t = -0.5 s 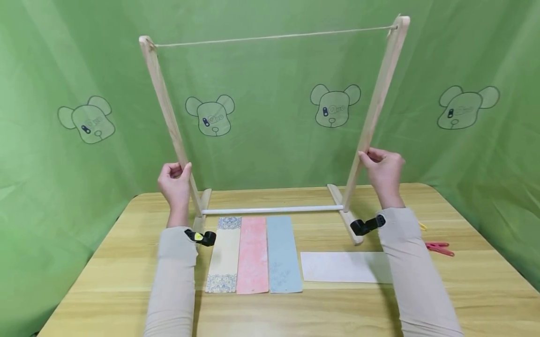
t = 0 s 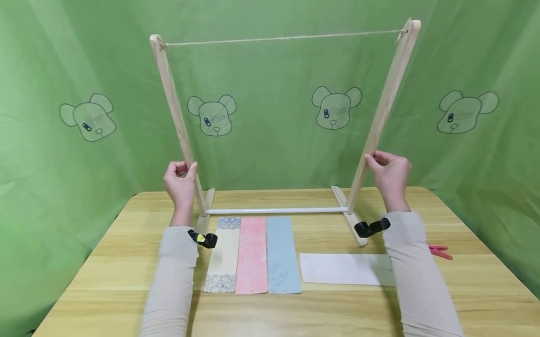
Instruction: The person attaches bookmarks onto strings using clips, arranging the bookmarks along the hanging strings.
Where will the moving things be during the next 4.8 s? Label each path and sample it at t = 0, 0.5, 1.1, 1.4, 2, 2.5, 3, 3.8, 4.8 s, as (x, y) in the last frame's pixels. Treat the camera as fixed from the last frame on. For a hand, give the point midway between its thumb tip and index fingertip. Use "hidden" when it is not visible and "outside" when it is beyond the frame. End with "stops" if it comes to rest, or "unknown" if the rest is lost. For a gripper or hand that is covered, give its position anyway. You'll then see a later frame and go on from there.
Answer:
left hand: (206, 163) (205, 163) (205, 168) (200, 175) (215, 205) (225, 235) (227, 250) (232, 253) (230, 263)
right hand: (379, 153) (378, 153) (385, 157) (393, 175) (421, 210) (430, 220) (440, 225) (450, 243) (450, 250)

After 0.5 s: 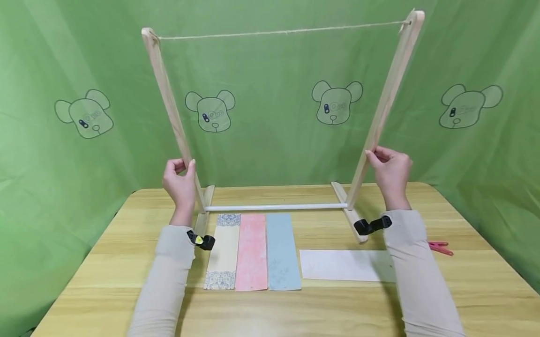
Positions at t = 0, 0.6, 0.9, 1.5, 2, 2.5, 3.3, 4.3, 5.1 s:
left hand: (203, 160) (203, 165) (199, 172) (215, 202) (224, 233) (227, 248) (232, 250) (230, 260) (220, 256)
right hand: (379, 149) (386, 153) (395, 171) (422, 206) (432, 216) (441, 222) (451, 239) (451, 246) (457, 242)

